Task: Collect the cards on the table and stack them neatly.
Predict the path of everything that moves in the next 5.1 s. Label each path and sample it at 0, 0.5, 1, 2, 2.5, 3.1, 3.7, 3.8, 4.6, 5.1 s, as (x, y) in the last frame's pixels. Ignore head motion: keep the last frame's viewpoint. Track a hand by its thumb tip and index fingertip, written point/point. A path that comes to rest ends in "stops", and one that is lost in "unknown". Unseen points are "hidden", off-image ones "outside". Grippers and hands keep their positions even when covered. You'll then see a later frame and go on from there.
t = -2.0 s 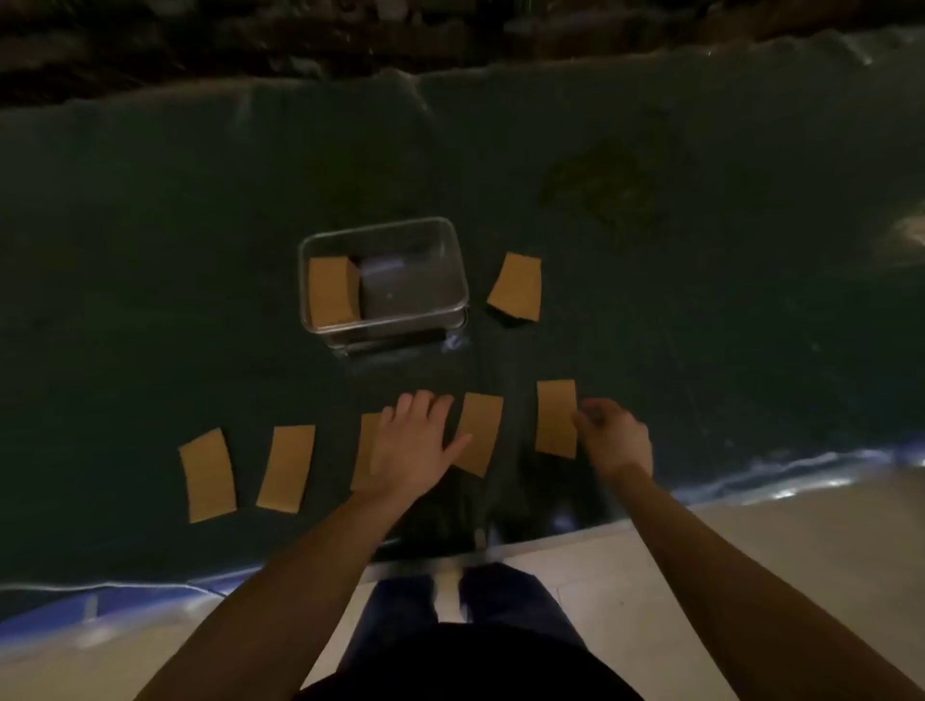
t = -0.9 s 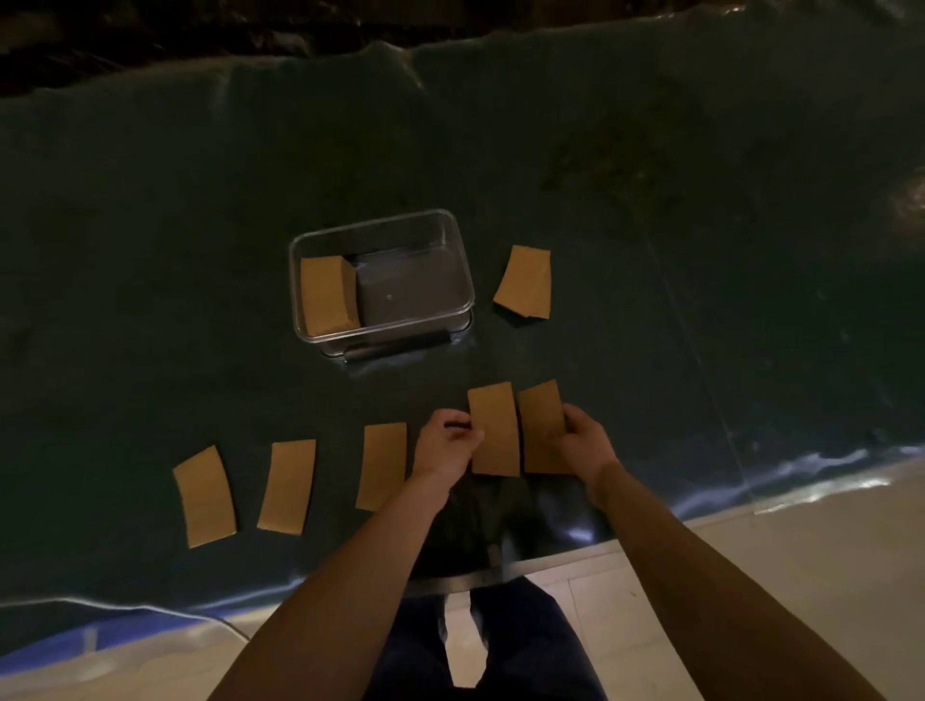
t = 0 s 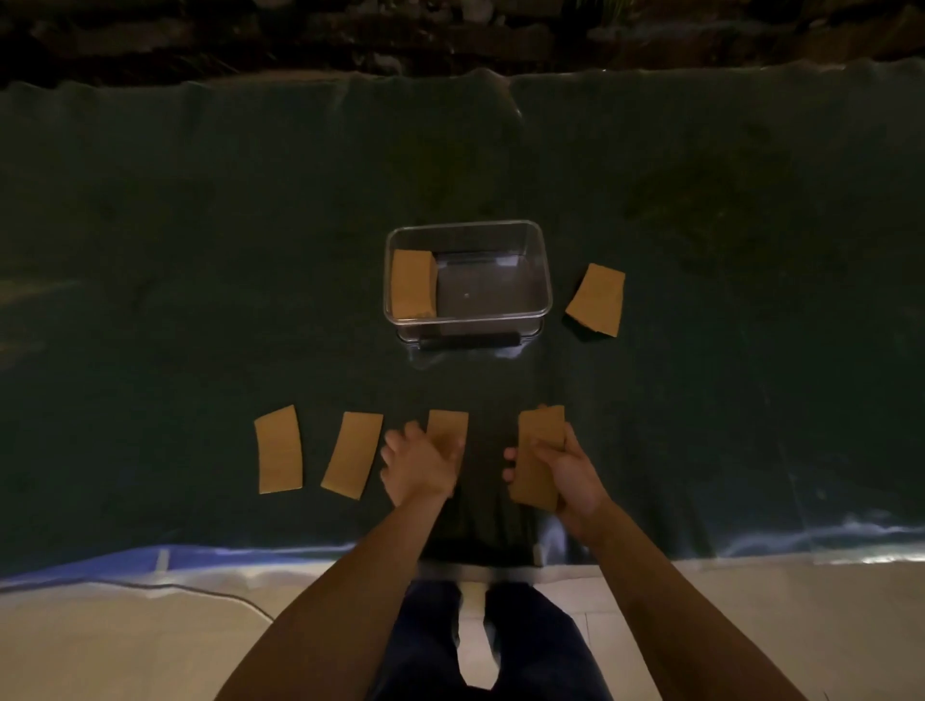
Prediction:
brown cardboard card stack: (539, 457) (541, 466) (495, 464) (466, 459) (461, 464) (434, 453) (414, 441) (417, 439) (405, 434) (415, 435)
brown cardboard card: (447, 444) (443, 448) (362, 460) hidden hidden hidden hidden hidden hidden hidden
left hand: (458, 438)/(417, 428) (429, 435)/(421, 436) (357, 455)/(344, 451) (466, 455)/(435, 426) (472, 533)/(477, 397) (449, 505)/(431, 388) (294, 445)/(253, 448) (295, 444)/(253, 447) (381, 407)/(385, 431) (417, 502)/(421, 368)
right hand: (533, 442)/(537, 413) (531, 443)/(526, 414) (483, 441)/(478, 416) (450, 427)/(443, 402) (423, 438)/(422, 418) (405, 418)/(409, 400) (398, 407)/(397, 390) (399, 404)/(400, 388) (378, 404)/(388, 384) (385, 408)/(395, 387)

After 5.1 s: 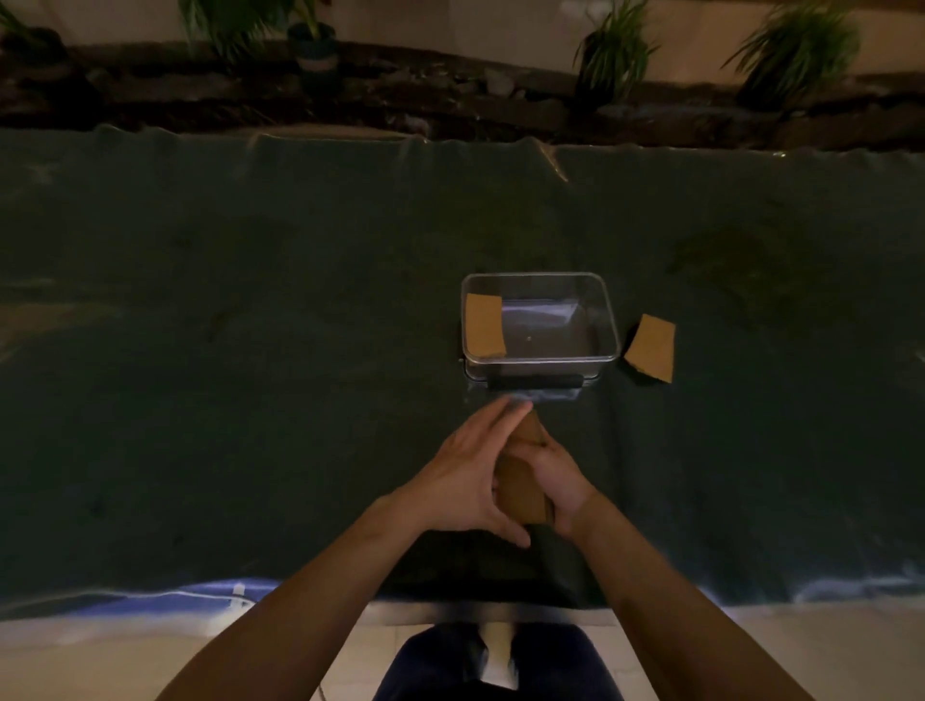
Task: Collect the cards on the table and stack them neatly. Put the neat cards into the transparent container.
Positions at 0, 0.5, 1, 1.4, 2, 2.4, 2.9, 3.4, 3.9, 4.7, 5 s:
brown cardboard card stack: (522, 470) (578, 444) (721, 397) (731, 383) (687, 346) (662, 336) (655, 342) (659, 344) (683, 325) (604, 411) (494, 459)
left hand: (530, 536)/(532, 405) (581, 504)/(604, 389) (759, 380)/(671, 336) (731, 369)/(715, 366) (673, 339)/(664, 337) (647, 326)/(639, 332) (644, 334)/(630, 344) (648, 341)/(643, 355) (671, 338)/(677, 334) (622, 389)/(613, 386) (493, 434)/(488, 436)
right hand: (494, 442)/(494, 423) (566, 419)/(554, 419) (724, 380)/(707, 375) (741, 371)/(725, 369) (709, 344)/(700, 341) (683, 333)/(674, 334) (672, 339)/(688, 346) (657, 331)/(672, 356) (673, 322)/(683, 325) (599, 436)/(603, 391) (500, 486)/(504, 441)

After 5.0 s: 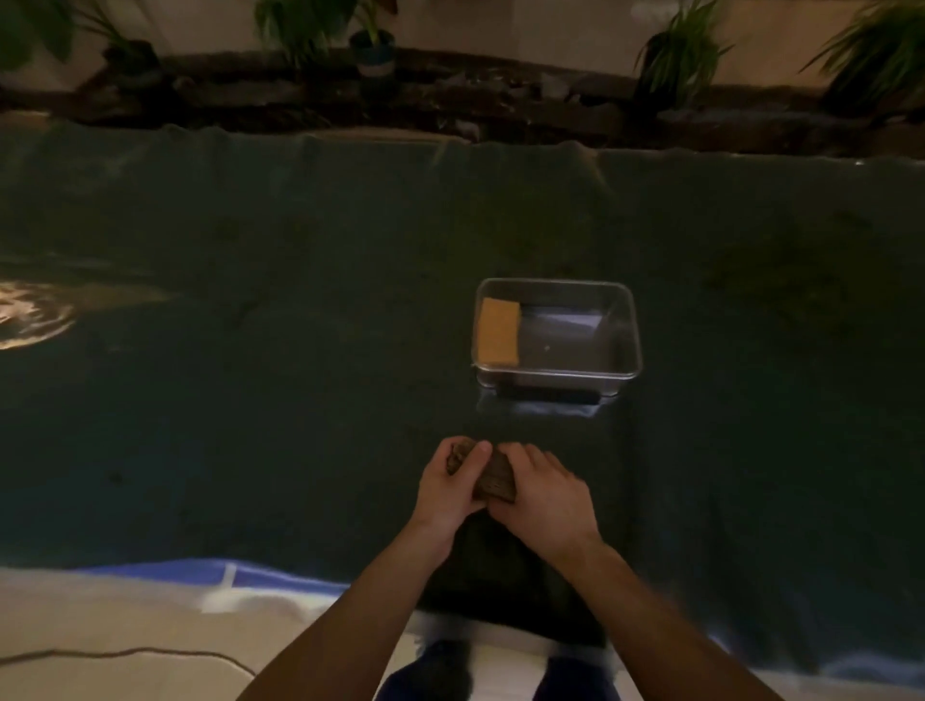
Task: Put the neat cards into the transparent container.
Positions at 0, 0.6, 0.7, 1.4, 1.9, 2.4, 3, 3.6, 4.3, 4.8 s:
brown cardboard card stack: (484, 471) (479, 489) (483, 491) (478, 492) (482, 493) (472, 469) (410, 464) (409, 460) (402, 453) (392, 454)
left hand: (485, 445)/(481, 447) (469, 467)/(461, 466) (471, 470)/(461, 464) (437, 459)/(442, 444) (446, 458)/(452, 445) (469, 466)/(444, 433) (434, 470)/(423, 432) (427, 462)/(418, 424) (419, 460)/(406, 427) (398, 442)/(381, 423)
right hand: (487, 500)/(498, 454) (484, 508)/(495, 476) (486, 510)/(496, 477) (483, 512)/(496, 478) (482, 512)/(502, 480) (464, 489)/(485, 466) (404, 480)/(413, 460) (406, 477)/(413, 465) (402, 475)/(414, 465) (391, 477)/(411, 443)

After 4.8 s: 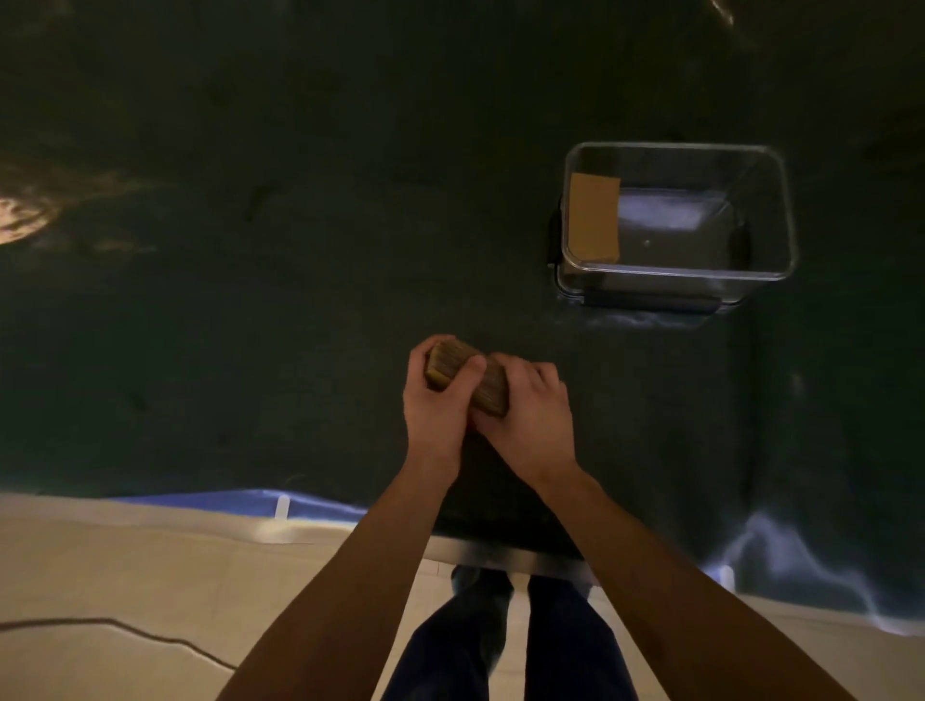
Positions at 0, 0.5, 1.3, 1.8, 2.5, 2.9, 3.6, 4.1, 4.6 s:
brown cardboard card stack: (470, 377) (478, 393) (483, 392) (474, 393) (482, 387) (482, 386) (487, 388) (491, 388) (495, 393)
left hand: (482, 363)/(455, 339) (457, 369)/(449, 336) (463, 434)/(461, 371) (447, 417)/(451, 361) (456, 415)/(453, 375) (459, 414)/(450, 367) (462, 416)/(450, 377) (467, 412)/(455, 377) (470, 422)/(464, 380)
right hand: (468, 405)/(488, 363) (473, 417)/(480, 371) (482, 416)/(495, 370) (491, 422)/(502, 376) (495, 418)/(519, 378) (498, 416)/(522, 370) (507, 416)/(529, 381) (511, 413)/(534, 383) (511, 428)/(533, 394)

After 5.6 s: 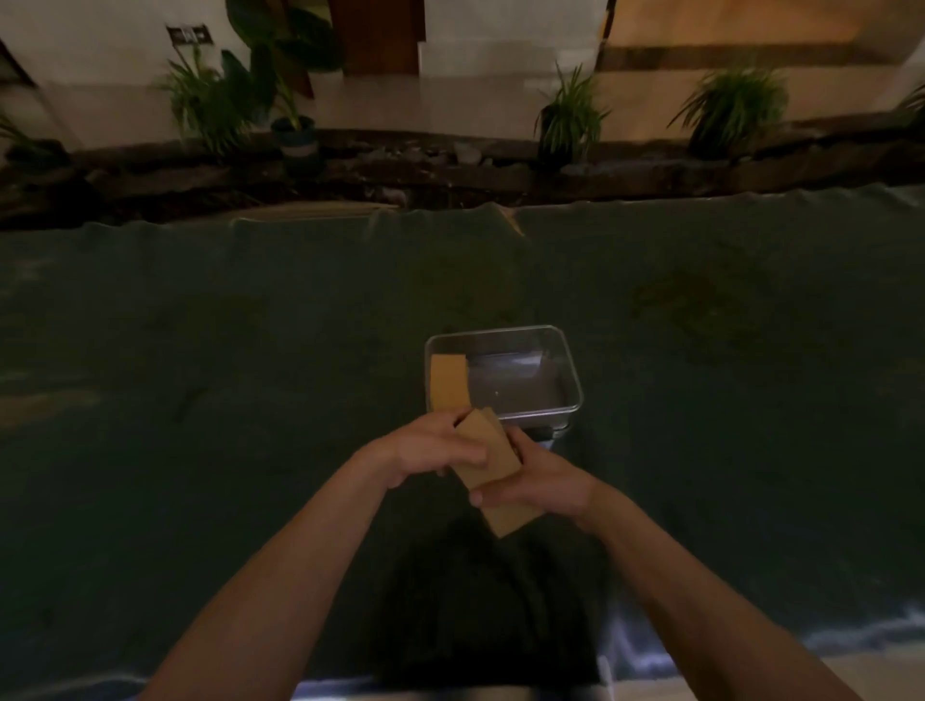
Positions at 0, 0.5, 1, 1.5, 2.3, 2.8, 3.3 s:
brown cardboard card stack: (493, 470) (604, 386) (586, 369) (553, 339) (548, 383) stops
left hand: (493, 456)/(501, 428) (597, 337)/(581, 340) (579, 328)/(565, 329) (561, 338)/(545, 338) (548, 381)/(528, 378) (548, 382)/(540, 379) (550, 382)/(541, 393)
right hand: (476, 493)/(482, 429) (586, 392)/(588, 355) (575, 349)/(577, 337) (546, 324)/(548, 320) (574, 360)/(561, 354) stops

